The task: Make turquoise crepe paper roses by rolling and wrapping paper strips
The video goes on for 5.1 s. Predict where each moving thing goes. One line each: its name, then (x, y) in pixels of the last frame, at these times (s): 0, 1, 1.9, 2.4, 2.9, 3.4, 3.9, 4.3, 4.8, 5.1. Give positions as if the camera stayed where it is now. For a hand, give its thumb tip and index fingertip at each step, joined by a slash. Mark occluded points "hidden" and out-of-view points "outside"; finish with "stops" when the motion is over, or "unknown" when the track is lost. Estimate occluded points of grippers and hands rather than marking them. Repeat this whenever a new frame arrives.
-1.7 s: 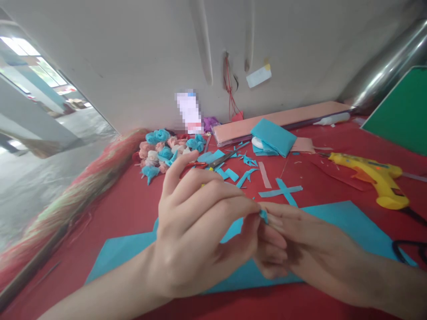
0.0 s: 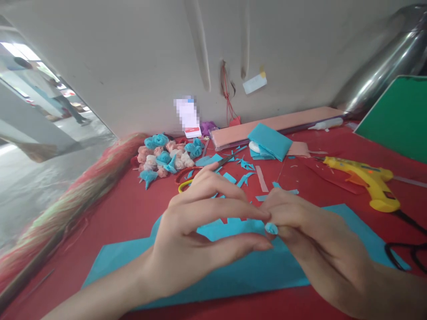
rolled turquoise paper rosebud: (272, 229) (261, 229) (255, 211) (257, 196) (252, 194) (244, 238) (241, 239) stops
left hand: (286, 253)/(273, 225) (267, 234)/(259, 230) (248, 204)/(248, 212) (239, 189)/(244, 195) (227, 191)/(235, 194) (190, 227)/(198, 222) (190, 233)/(197, 228) (184, 237)/(198, 231) (181, 229)/(195, 224) (189, 227)/(192, 222)
right hand: (273, 228)/(269, 250) (255, 225)/(280, 265) (264, 212)/(255, 217) (265, 199)/(262, 212) (256, 198)/(254, 216) (250, 236)/(269, 253) (247, 237)/(261, 256) stops

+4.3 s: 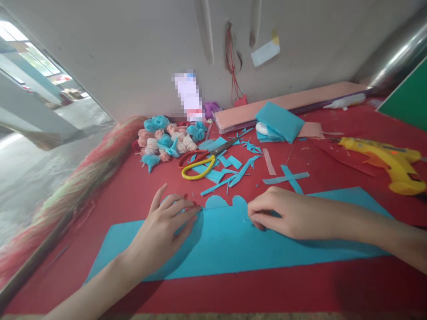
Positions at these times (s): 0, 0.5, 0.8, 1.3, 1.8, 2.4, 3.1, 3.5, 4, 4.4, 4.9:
left hand: (189, 218)/(203, 213) (185, 210)/(199, 206) (194, 208)/(196, 204) (195, 205)/(198, 207) (193, 209)/(199, 203) (193, 212)/(198, 210) (192, 213)/(197, 211) (194, 213)/(198, 213) (194, 208)/(197, 209) (193, 209)/(198, 208) (189, 207)/(195, 205)

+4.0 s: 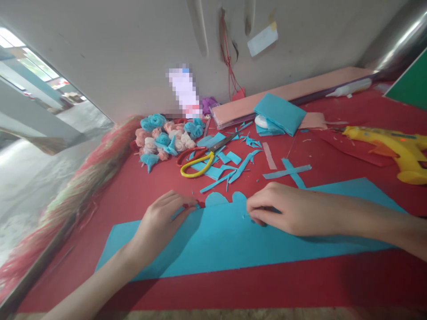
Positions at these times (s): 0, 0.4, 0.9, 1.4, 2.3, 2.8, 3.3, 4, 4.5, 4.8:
rolled turquoise paper rosebud: (246, 216) (246, 216) (246, 216) (246, 216) (246, 216) (246, 217) (246, 217) (244, 218) (243, 224) (240, 223)
left hand: (193, 206)/(196, 207) (191, 207)/(197, 206) (186, 205)/(193, 203) (191, 204)/(192, 201) (189, 205)/(194, 203) (192, 203)/(197, 202) (192, 204)/(200, 202) (188, 202)/(194, 204) (184, 201)/(191, 201) (185, 200)/(192, 201)
right hand: (254, 214)/(270, 228) (254, 214)/(269, 228) (253, 214)/(269, 228) (253, 214)/(270, 228) (252, 215)/(269, 229) (252, 215)/(268, 229) (253, 215)/(265, 232) (249, 216)/(267, 228) (248, 218)/(252, 235) (251, 219)/(249, 232)

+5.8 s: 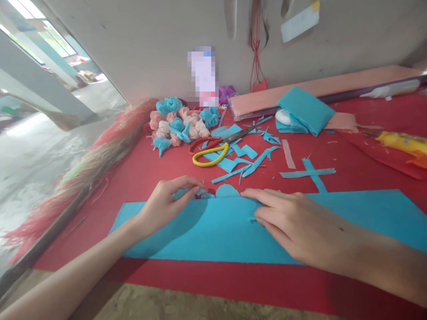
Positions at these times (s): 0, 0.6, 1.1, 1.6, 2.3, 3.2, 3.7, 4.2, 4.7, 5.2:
rolled turquoise paper rosebud: (252, 219) (275, 205) hidden hidden hidden hidden hidden hidden hidden hidden
turquoise crepe paper petal: (205, 194) (220, 197) hidden hidden hidden hidden hidden hidden hidden hidden
left hand: (199, 189)/(204, 191) (220, 188)/(221, 187) unknown
right hand: (263, 215)/(249, 217) (279, 201)/(280, 228) unknown

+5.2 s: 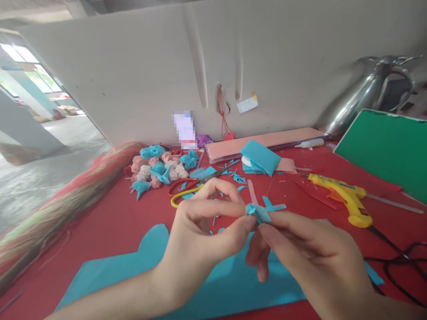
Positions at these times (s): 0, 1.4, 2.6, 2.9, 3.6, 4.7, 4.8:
rolled turquoise paper rosebud: (252, 211) (258, 218) (258, 220) (265, 225) (262, 224) (258, 232) (256, 236)
turquoise crepe paper petal: (261, 214) (264, 223) (264, 224) (268, 227) (266, 228) (261, 234) (260, 238)
left hand: (257, 216)/(267, 232) (264, 226)/(272, 230) (261, 230)/(259, 223) (238, 222)/(257, 230) (247, 212)/(257, 223) (257, 225)/(261, 232) (254, 223)/(257, 234)
right hand: (254, 227)/(249, 250) (250, 235)/(247, 255) (266, 230)/(256, 260) (272, 237)/(261, 276) (271, 236)/(262, 268) (265, 234)/(243, 248) (265, 237)/(245, 253)

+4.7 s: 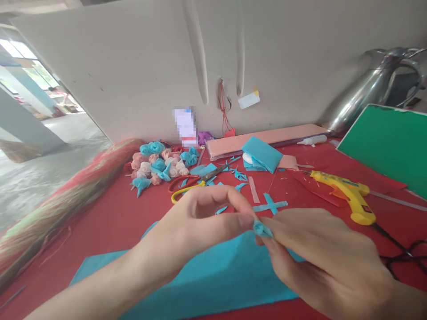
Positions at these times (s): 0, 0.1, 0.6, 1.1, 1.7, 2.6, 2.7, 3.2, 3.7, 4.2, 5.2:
rolled turquoise paper rosebud: (261, 229) (259, 234) (254, 240) (264, 222) (261, 227) (262, 229) (262, 226) (263, 233) (254, 235) (249, 247) (246, 237)
turquoise crepe paper petal: (265, 232) (263, 235) (258, 241) (266, 224) (265, 229) (265, 230) (266, 228) (267, 235) (257, 236) (252, 249) (249, 238)
left hand: (261, 222)/(264, 230) (258, 220)/(261, 231) (258, 227)/(249, 243) (260, 219)/(273, 232) (256, 225)/(269, 230) (259, 235)/(265, 237) (263, 236)/(263, 232) (265, 236)/(256, 234) (248, 243)/(252, 240) (236, 256)/(257, 258) (238, 248)/(251, 247)
right hand: (268, 231)/(246, 246) (268, 235)/(248, 251) (269, 236)/(259, 259) (268, 230)/(258, 247) (267, 233)/(267, 258) (270, 232)/(269, 257) (271, 231)/(271, 258) (281, 234)/(279, 268) (274, 239)/(270, 272) (274, 249)/(270, 283) (266, 240)/(266, 277)

